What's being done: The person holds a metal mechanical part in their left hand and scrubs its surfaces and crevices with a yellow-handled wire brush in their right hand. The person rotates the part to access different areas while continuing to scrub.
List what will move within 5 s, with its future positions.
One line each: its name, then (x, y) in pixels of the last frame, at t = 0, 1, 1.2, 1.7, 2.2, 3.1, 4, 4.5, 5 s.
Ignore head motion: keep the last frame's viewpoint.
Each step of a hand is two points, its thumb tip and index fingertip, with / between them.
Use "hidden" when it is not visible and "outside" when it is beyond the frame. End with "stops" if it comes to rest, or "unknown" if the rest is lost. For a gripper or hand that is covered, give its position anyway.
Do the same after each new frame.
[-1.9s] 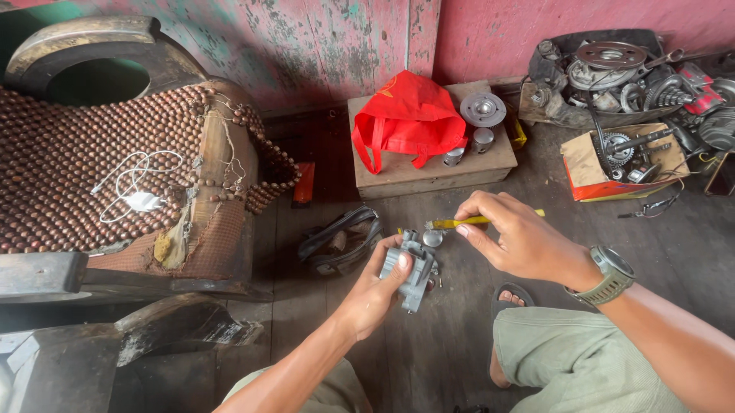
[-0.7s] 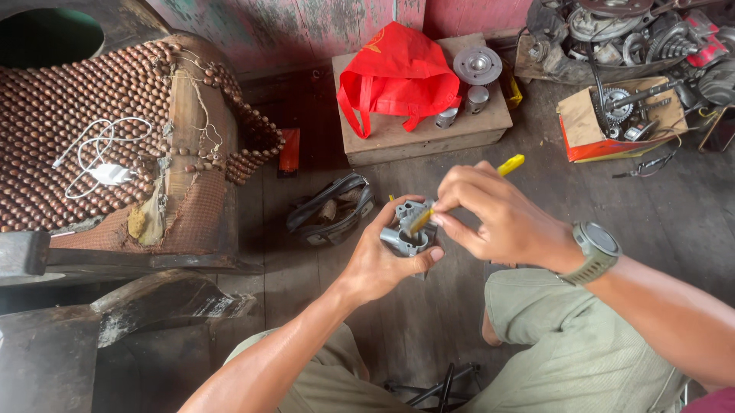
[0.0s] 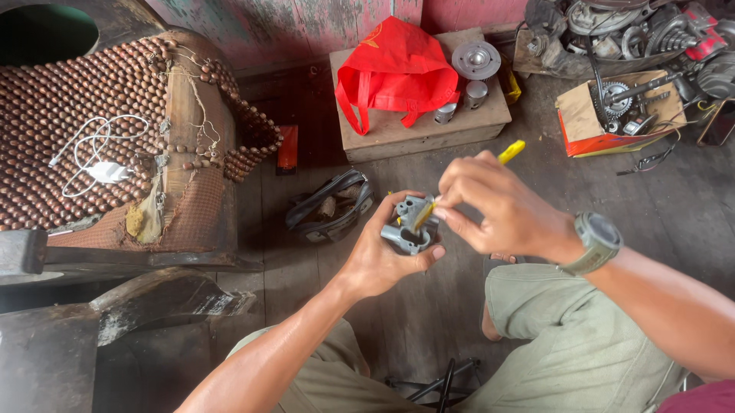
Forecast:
gray metal carburetor body: (410, 226) (419, 224) (416, 223) (412, 221) (414, 223) (412, 231) (406, 220) (401, 215) (396, 210)
yellow-handled wire brush: (466, 186) (471, 200) (472, 203) (472, 203) (480, 205) (504, 171) (491, 179) (490, 192) (478, 200)
left hand: (446, 261)/(426, 203) (425, 255)/(419, 178) (417, 253)/(414, 174) (409, 251)/(405, 171) (411, 260)/(412, 178) (418, 260)/(413, 188) (419, 252)/(405, 177) (423, 247)/(398, 172) (432, 241)/(392, 167)
right hand: (442, 209)/(447, 209) (455, 201)/(451, 201) (457, 201)/(457, 205) (452, 205)/(458, 204) (452, 209)/(457, 216) (481, 166)/(488, 167) (464, 184)/(467, 183) (469, 200)/(467, 205) (457, 209)/(460, 219)

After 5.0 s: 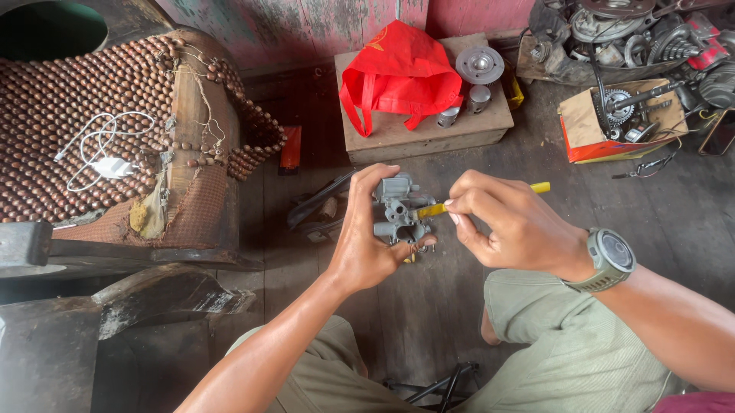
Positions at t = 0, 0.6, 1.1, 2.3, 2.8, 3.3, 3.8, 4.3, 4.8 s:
gray metal carburetor body: (399, 210) (398, 207) (400, 204) (411, 215) (385, 206) (382, 203) (386, 202) (385, 200) (384, 195)
yellow-handled wire brush: (480, 201) (472, 196) (453, 202) (462, 174) (481, 184) (469, 208) (475, 222) (479, 212) (494, 197)
left hand: (434, 241)/(396, 167) (433, 238)/(389, 175) (436, 236)/(392, 173) (384, 187)/(430, 197) (364, 190)/(389, 170) (358, 180)/(383, 166) (371, 185)/(377, 171) (369, 183)/(371, 168) (371, 184)/(369, 165)
right hand: (460, 209)/(462, 219) (462, 219)/(456, 192) (420, 236)/(437, 190) (443, 190)/(453, 157) (471, 189)/(465, 180) (461, 213)/(447, 213) (465, 223)/(459, 228) (459, 217)/(457, 220) (471, 202)/(463, 207)

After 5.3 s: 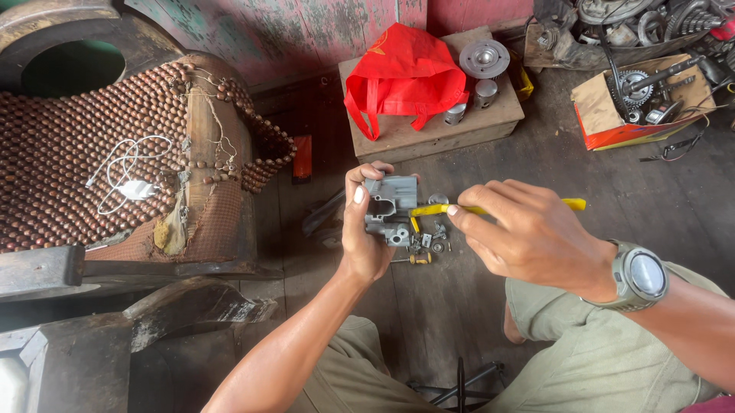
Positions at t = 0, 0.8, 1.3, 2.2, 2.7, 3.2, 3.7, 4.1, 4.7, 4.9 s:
yellow-handled wire brush: (496, 208) (481, 212) (480, 211) (477, 213) (476, 212) (527, 180) (514, 201) (490, 215) (485, 214) (482, 215)
left hand: (362, 192)/(378, 181) (377, 185)/(381, 180) (383, 191)/(383, 183) (383, 191)/(381, 186) (383, 190)/(383, 184) (360, 191)/(367, 180) (350, 202)/(368, 185) (370, 201)/(379, 185) (377, 197)/(376, 184) (380, 196)/(381, 185)
right hand: (470, 217)/(459, 216) (457, 218)/(451, 226) (455, 220)/(453, 231) (453, 221)/(451, 231) (452, 222)/(449, 231) (497, 193)/(493, 193) (487, 208)/(496, 223) (465, 221)/(461, 225) (457, 220)/(461, 229) (455, 225)/(453, 227)

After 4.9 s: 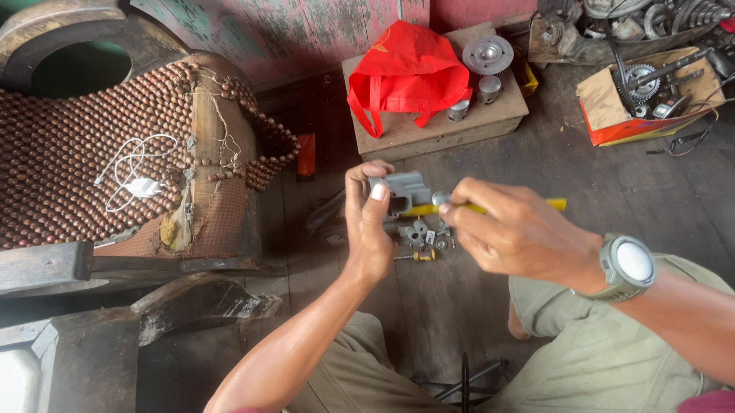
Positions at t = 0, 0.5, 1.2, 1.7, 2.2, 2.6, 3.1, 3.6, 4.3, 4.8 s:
gray metal carburetor body: (401, 205) (385, 201) (387, 198) (396, 191) (404, 192) (395, 193) stops
yellow-handled wire brush: (483, 208) (525, 181) (495, 192) (486, 197) (488, 202) (504, 193) (512, 186) (485, 198) (505, 177) (498, 178)
left hand: (381, 190)/(382, 179) (354, 180)/(370, 173) (350, 167)/(376, 172) (359, 165)/(374, 174) (388, 178)/(377, 170) (360, 166)/(370, 164) (352, 160)/(372, 167) (364, 158)/(380, 166) stops
right hand: (457, 218)/(454, 220) (503, 184)/(498, 194) (465, 201)/(473, 202) (457, 209)/(464, 217) (454, 215)/(471, 231) (471, 204)/(485, 218) (474, 192)/(491, 211) (454, 209)/(471, 225) (471, 185)/(488, 201) (469, 192)/(482, 202)

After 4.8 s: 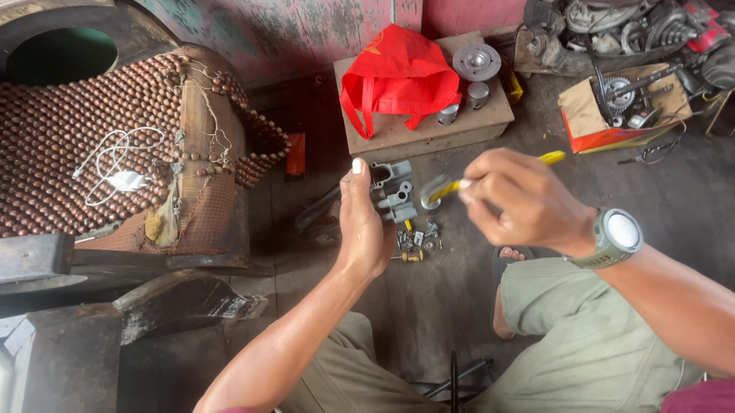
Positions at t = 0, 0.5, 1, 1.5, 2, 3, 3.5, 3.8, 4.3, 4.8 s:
gray metal carburetor body: (393, 192) (394, 195) (392, 192) (395, 179) (391, 171) (396, 173) (397, 168) (406, 174) (408, 179) (412, 177)
yellow-handled wire brush: (494, 177) (498, 180) (508, 171) (508, 172) (496, 164) (499, 184) (502, 190) (491, 188) (496, 201) (510, 187)
left hand: (360, 153)/(374, 160) (362, 164)/(391, 172) (370, 162)/(398, 170) (372, 156)/(396, 164) (367, 149)/(373, 150) (375, 156)/(380, 142) (368, 153)/(383, 127) (379, 158)/(391, 128) (383, 165)/(394, 123) (376, 171)/(392, 121)
right hand: (467, 190)/(478, 200) (469, 191)/(477, 201) (475, 181)/(471, 177) (479, 177)/(477, 173) (473, 174)/(467, 174) (470, 200)/(473, 207) (467, 210)/(472, 217) (455, 201)/(461, 211) (463, 222)/(466, 231) (478, 194)/(474, 203)

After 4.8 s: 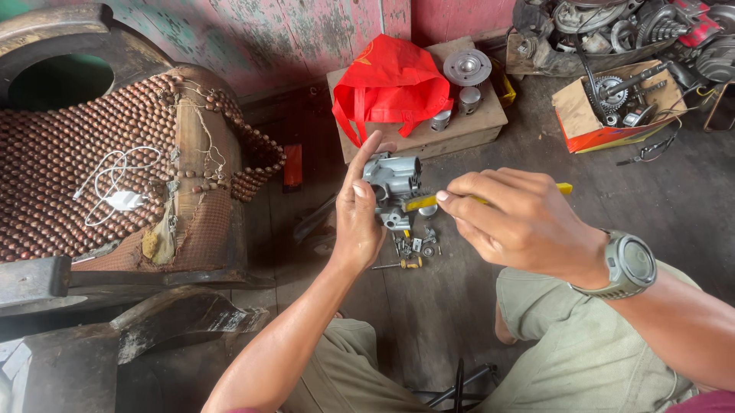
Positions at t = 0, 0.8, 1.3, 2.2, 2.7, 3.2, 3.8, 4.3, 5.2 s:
gray metal carburetor body: (393, 189) (400, 201) (380, 195) (385, 192) (396, 201) (378, 197) (388, 197) (396, 201) (400, 212)
yellow-handled wire brush: (487, 196) (486, 203) (531, 186) (509, 191) (471, 210) (521, 171) (490, 206) (469, 210) (464, 202)
left hand: (355, 185)/(372, 135) (390, 187)/(391, 138) (342, 188)/(364, 135) (363, 180)/(372, 135) (377, 188)/(384, 144) (341, 186)/(364, 139) (354, 191)/(374, 141) (373, 189)/(382, 142) (363, 190)/(396, 157)
right hand: (456, 204)/(453, 213) (446, 210)/(440, 216) (494, 189)/(502, 199) (459, 195)/(465, 202) (439, 216)/(440, 225) (486, 168)/(484, 174) (449, 212)/(450, 217) (439, 218)/(435, 229) (440, 216)/(441, 227)

